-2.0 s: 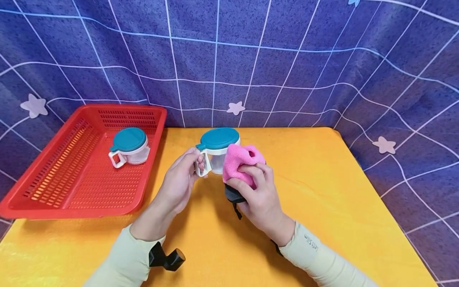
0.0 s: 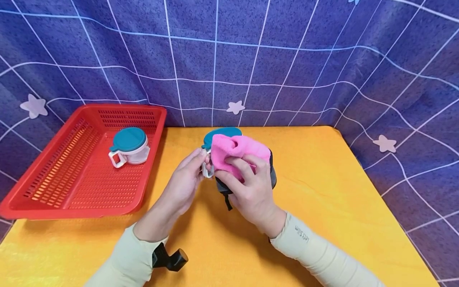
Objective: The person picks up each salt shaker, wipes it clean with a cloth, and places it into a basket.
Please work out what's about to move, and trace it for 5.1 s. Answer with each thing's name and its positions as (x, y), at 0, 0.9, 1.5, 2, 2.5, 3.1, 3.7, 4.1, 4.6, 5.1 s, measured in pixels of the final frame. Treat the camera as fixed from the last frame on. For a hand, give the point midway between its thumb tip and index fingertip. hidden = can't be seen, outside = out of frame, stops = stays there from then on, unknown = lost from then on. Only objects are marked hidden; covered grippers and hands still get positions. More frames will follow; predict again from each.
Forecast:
salt shaker with teal lid: (217, 143) (221, 148) (220, 149) (220, 151) (222, 152) (221, 159) (224, 166) (225, 171) (229, 179) (230, 183)
pink and gray cleaning cloth: (242, 159) (248, 150) (244, 156) (245, 158) (250, 152) (250, 156) (253, 155) (256, 167) (254, 161) (253, 162)
left hand: (203, 157) (196, 157) (202, 162) (202, 162) (197, 161) (193, 170) (191, 174) (190, 175) (196, 179) (197, 178)
right hand: (219, 174) (237, 160) (225, 170) (227, 175) (235, 167) (238, 168) (246, 163) stops

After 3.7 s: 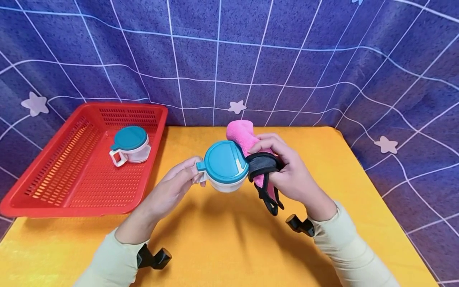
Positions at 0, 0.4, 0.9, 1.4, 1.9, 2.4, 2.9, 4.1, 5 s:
salt shaker with teal lid: (226, 166) (227, 171) (231, 179) (232, 183) (235, 185) (235, 188) (241, 188) (238, 184) (243, 191)
pink and gray cleaning cloth: (255, 155) (258, 167) (256, 161) (254, 162) (252, 157) (257, 168) (250, 159) (248, 154) (246, 161)
left hand: (192, 174) (192, 174) (197, 179) (199, 178) (204, 180) (203, 182) (210, 185) (205, 183) (212, 188)

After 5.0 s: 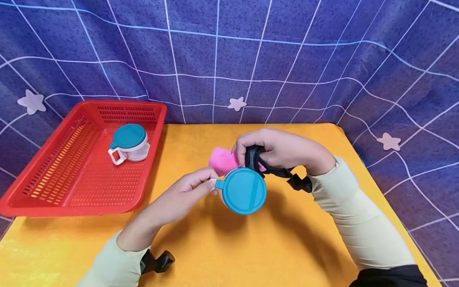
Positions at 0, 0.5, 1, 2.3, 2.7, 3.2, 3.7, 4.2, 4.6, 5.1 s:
salt shaker with teal lid: (243, 191) (241, 187) (235, 174) (221, 155) (219, 165) (220, 169) (227, 171) (230, 163) (223, 160) (219, 169)
pink and gray cleaning cloth: (246, 159) (245, 158) (251, 146) (248, 155) (241, 157) (242, 155) (241, 148) (255, 153) (248, 156) (241, 155)
left hand: (212, 187) (208, 185) (204, 176) (197, 163) (205, 170) (210, 174) (209, 177) (201, 171) (202, 169) (209, 174)
right hand: (248, 161) (242, 162) (249, 152) (236, 169) (222, 176) (224, 172) (232, 161) (250, 161) (232, 174) (224, 170)

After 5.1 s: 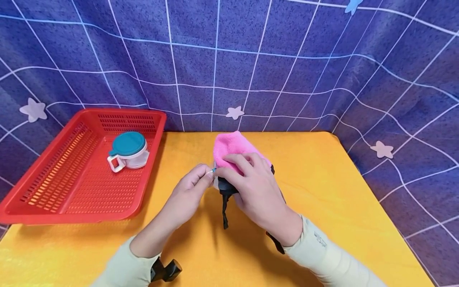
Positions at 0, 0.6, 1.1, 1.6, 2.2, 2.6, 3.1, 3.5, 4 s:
salt shaker with teal lid: (218, 175) (232, 176) (230, 159) (235, 161) (239, 174) (245, 183) (231, 187) (227, 181) (233, 165)
pink and gray cleaning cloth: (240, 160) (240, 152) (258, 167) (262, 156) (265, 158) (253, 155) (242, 160) (248, 164) (260, 162)
left hand: (208, 180) (210, 179) (200, 170) (206, 174) (210, 182) (218, 185) (215, 180) (207, 178) (204, 177)
right hand: (222, 176) (233, 155) (245, 152) (249, 145) (250, 147) (242, 157) (231, 181) (238, 187) (252, 165)

